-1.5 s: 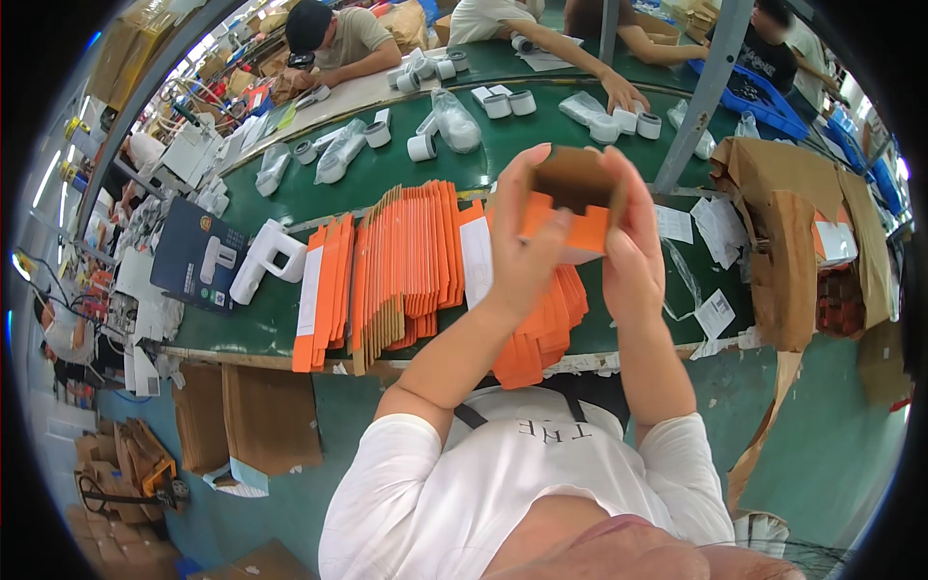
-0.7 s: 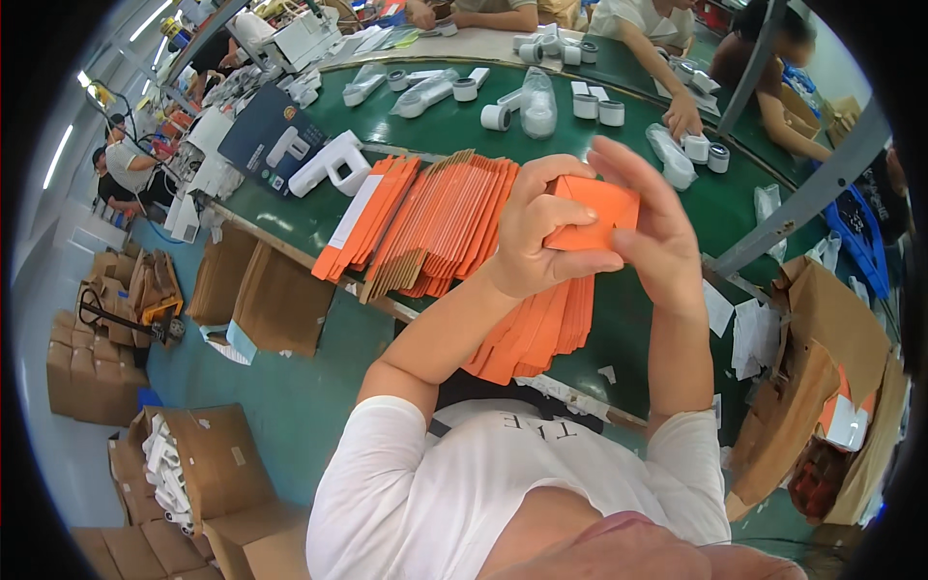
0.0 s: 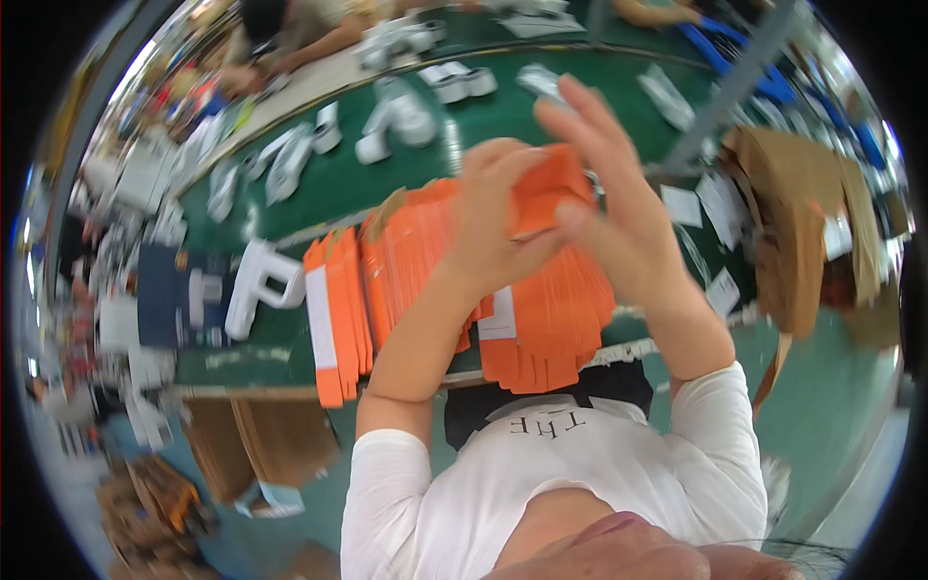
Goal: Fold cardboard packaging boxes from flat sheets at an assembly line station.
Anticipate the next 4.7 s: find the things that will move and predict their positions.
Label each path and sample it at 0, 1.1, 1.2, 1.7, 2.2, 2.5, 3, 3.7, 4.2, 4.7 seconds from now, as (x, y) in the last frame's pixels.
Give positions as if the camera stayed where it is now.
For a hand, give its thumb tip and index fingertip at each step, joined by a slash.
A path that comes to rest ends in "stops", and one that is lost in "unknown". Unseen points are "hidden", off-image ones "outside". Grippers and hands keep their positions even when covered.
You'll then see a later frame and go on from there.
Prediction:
orange and white cardboard box: (551, 191) (646, 221) (652, 214) (665, 235) (629, 246) (619, 220) (564, 226) (595, 243) (589, 239) (514, 193)
white paper leaflet: (680, 206) (680, 206) (680, 206) (680, 206) (680, 206) (680, 206) (672, 202) (699, 257) hidden hidden
left hand: (573, 226)/(541, 153) (475, 190)/(477, 186) (503, 168)/(495, 155) (639, 249)/(621, 191) (625, 258)/(594, 217) (601, 282)/(564, 207) (563, 279)/(513, 213) (571, 283)/(541, 225) (567, 279)/(545, 236) (526, 230)/(528, 202)
right hand: (569, 213)/(557, 110) (669, 197)/(677, 179) (653, 205)/(663, 181) (672, 211)/(668, 194) (680, 225)/(667, 211) (670, 212)/(673, 199) (678, 205)/(678, 202) (686, 248)/(692, 250) (648, 277)/(638, 235) (579, 201)/(561, 191)

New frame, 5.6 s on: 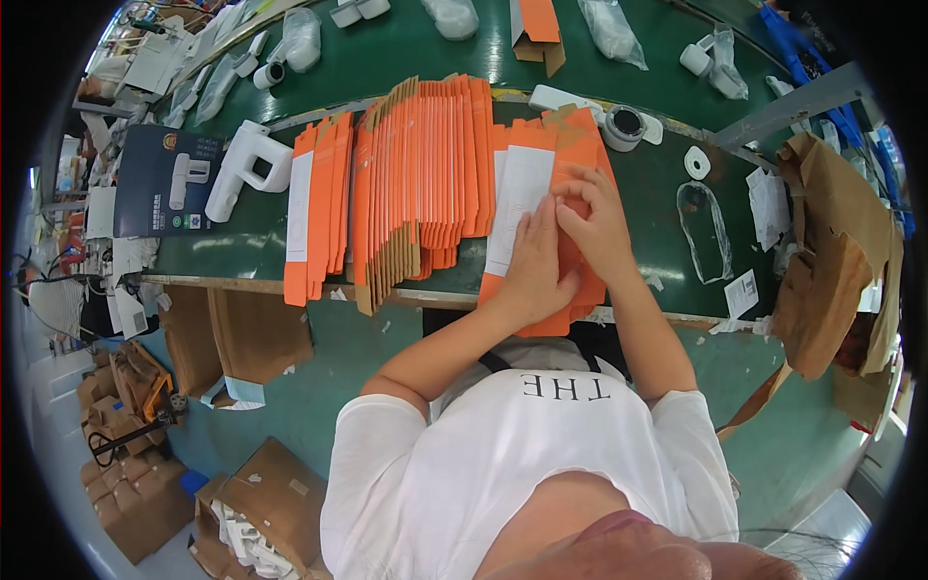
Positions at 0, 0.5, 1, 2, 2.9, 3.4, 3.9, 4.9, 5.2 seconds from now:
orange and white cardboard box: (544, 217) (573, 233) (651, 274) (683, 258) (682, 258) (673, 245) (571, 202) (589, 185) (596, 197)
left hand: (572, 270)/(553, 199) (561, 223)/(526, 168) (657, 316)/(706, 286) (667, 286)/(665, 183) (664, 251)/(680, 239) (665, 283)/(686, 240) (521, 82)/(542, 82) (493, 127)/(534, 112) (463, 127)/(504, 104)
right hand: (553, 214)/(568, 179) (611, 189)/(636, 158) (725, 278)/(729, 179) (720, 306)/(715, 172) (689, 265)/(701, 179) (789, 313)/(778, 221) (759, 188)/(767, 182) (683, 259)/(680, 226) (648, 316)/(642, 241)

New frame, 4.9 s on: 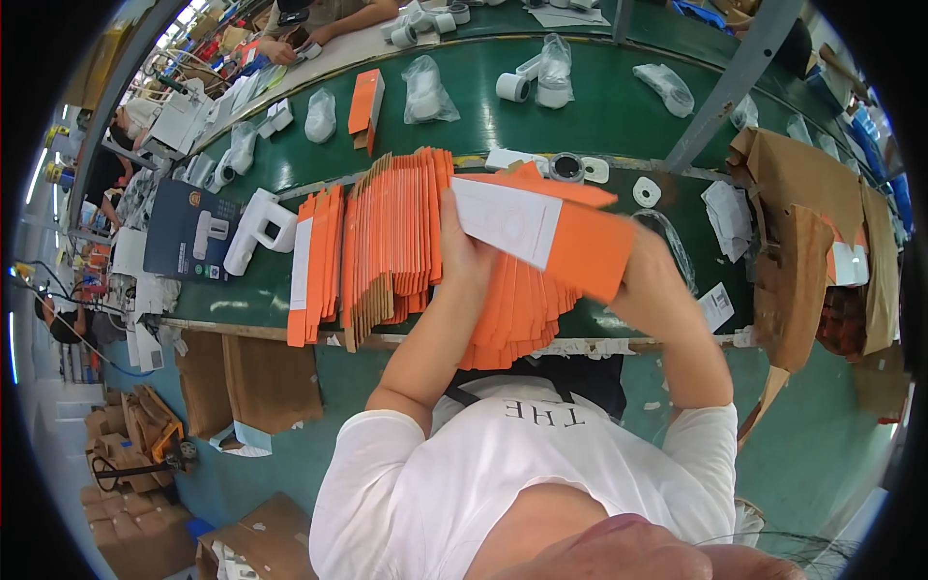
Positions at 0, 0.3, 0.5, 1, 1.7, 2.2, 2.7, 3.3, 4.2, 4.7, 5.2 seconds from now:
orange and white cardboard box: (536, 229) (519, 233) (528, 137) (512, 78) stops
orange and white cardboard box: hidden hidden hidden (482, 256) (544, 266) (567, 282) (544, 276) (550, 283) (522, 259) (551, 225) (522, 217)
white paper leaflet: hidden hidden hidden hidden hidden hidden hidden hidden (715, 204) (644, 233) (608, 226)
left hand: (445, 189)/(480, 172) (418, 191)/(453, 169) (433, 190)/(449, 174) (521, 285)/(494, 239) (528, 296)/(535, 248) (576, 351)/(559, 222) (565, 303)/(534, 251) (583, 339)/(556, 273) (433, 162)/(460, 153) (479, 196)/(509, 185) (432, 193)/(462, 177)
right hand: (600, 269)/(585, 238) (567, 323)/(563, 262) (625, 184)/(618, 177) (563, 176)/(574, 161) (596, 222)/(594, 180) (610, 304)/(633, 185) (585, 281)/(603, 184) (579, 278)/(551, 203) (724, 220)/(735, 212) (646, 268)/(646, 254) (606, 313)/(600, 233)

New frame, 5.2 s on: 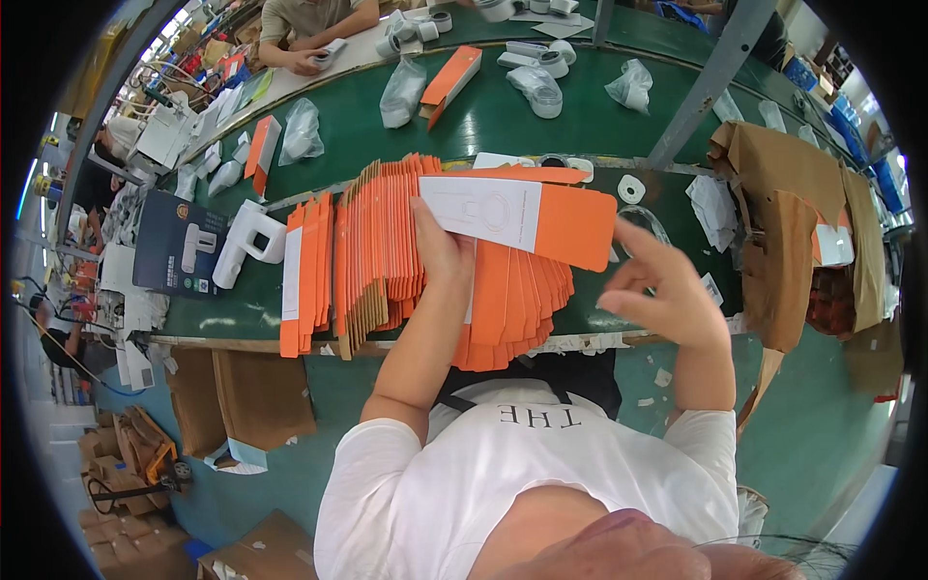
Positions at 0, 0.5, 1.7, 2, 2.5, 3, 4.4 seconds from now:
orange and white cardboard box: (515, 215) (512, 207) (500, 195) (488, 191) (530, 23) (446, 105) (446, 105)
orange and white cardboard box: hidden hidden hidden hidden hidden (505, 261) (540, 240)
white paper leaflet: (604, 216) (565, 211) (536, 158) hidden hidden hidden hidden
left hand: (426, 193)/(455, 177) (462, 201)/(494, 182) (463, 186)/(493, 168) (455, 191)/(487, 168) (485, 194)/(496, 188) (540, 298)/(514, 248) (474, 211)/(467, 185)
right hand: (607, 300)/(596, 224) (605, 208)/(575, 174) (577, 226)/(529, 195) (543, 270)/(502, 196) (588, 93)/(577, 66) (527, 237)/(548, 198) (571, 209)/(578, 185)

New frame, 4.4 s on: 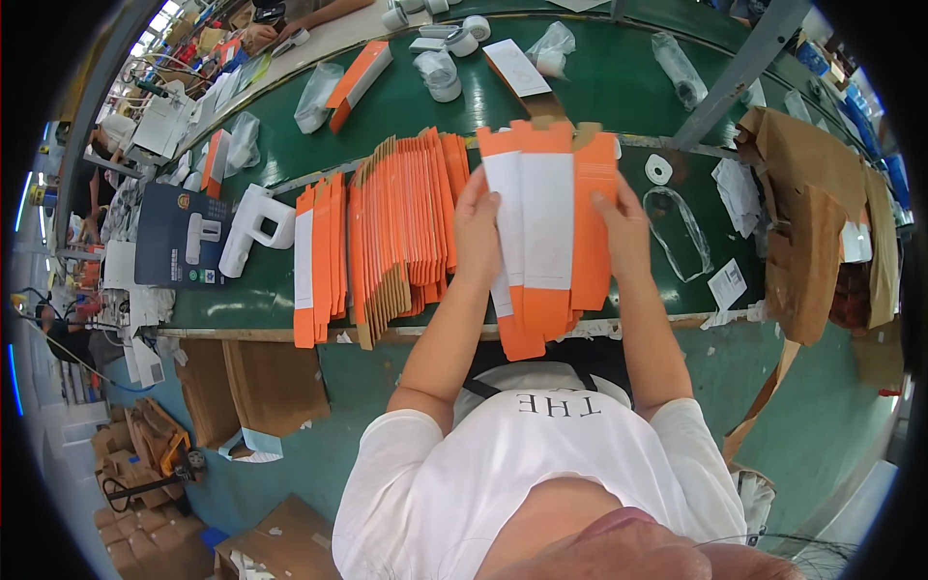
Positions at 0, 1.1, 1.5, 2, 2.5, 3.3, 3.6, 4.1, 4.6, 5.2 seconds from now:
orange and white cardboard box: (566, 225) (644, 226) (634, 243) (643, 242) (580, 193) (536, 207) (557, 205) (538, 107) (448, 85) (448, 85)
orange and white cardboard box: (505, 210) (505, 210) (505, 210) (505, 210) (505, 210) (505, 210) (505, 210) (505, 210) (500, 210) (537, 240)
white paper leaflet: hidden hidden hidden hidden hidden (728, 169) (660, 209) hidden hidden hidden
left hand: (497, 194)/(487, 166) (625, 220)/(594, 138) (637, 278)/(609, 214) (654, 288)/(632, 234) (532, 151)/(506, 105) (496, 168)/(533, 161) (495, 172)/(520, 158) (462, 173)/(468, 160) (545, 319)/(537, 265) (550, 241)/(529, 196)
right hand: (597, 193)/(603, 168) (648, 241)/(670, 153) (672, 228)/(648, 156) (650, 233)/(629, 157) (687, 176)/(669, 147) (742, 182)/(741, 170) (678, 238)/(677, 236) (623, 162)/(614, 132) (533, 185)/(539, 169) (593, 218)/(583, 190)

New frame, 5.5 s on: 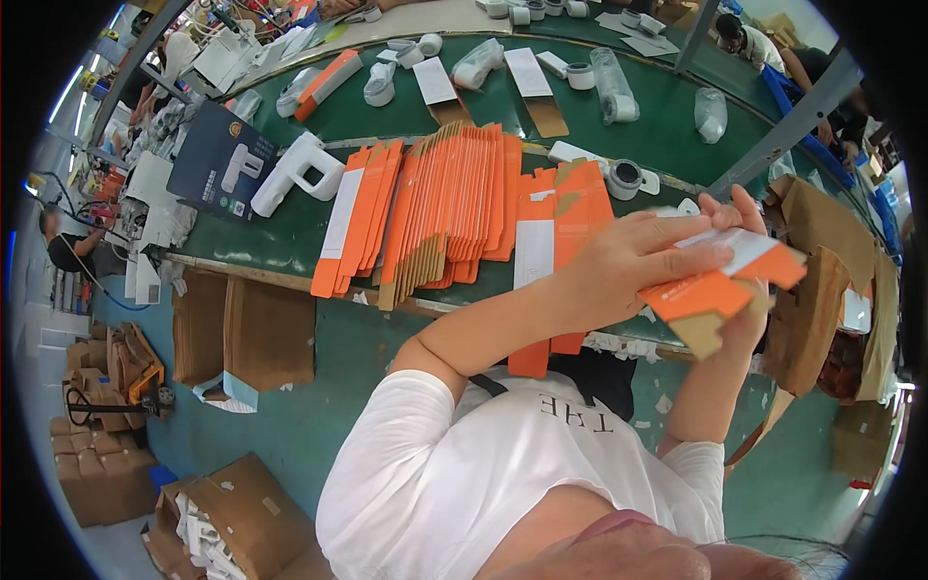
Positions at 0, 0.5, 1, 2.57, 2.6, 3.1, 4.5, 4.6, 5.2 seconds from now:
orange and white cardboard box: (710, 275) (705, 276) (703, 271) (661, 212) (651, 210) (602, 187) (681, 88) (657, 95) (663, 120)
left hand: (684, 291)/(720, 253) (657, 330)/(668, 195) (654, 300)/(641, 245) (618, 182)/(593, 141) (600, 161)/(574, 132) (545, 161)/(574, 162) (578, 257)/(577, 231) (576, 277)/(573, 243) (579, 290)/(564, 235)
right hand: (756, 260)/(731, 191) (707, 290)/(717, 179) (754, 281)/(710, 172) (717, 210)/(712, 191) (722, 209)/(723, 194) (762, 243)/(764, 235) (689, 141)/(684, 133) (684, 139)/(679, 132) (594, 253)/(613, 226)

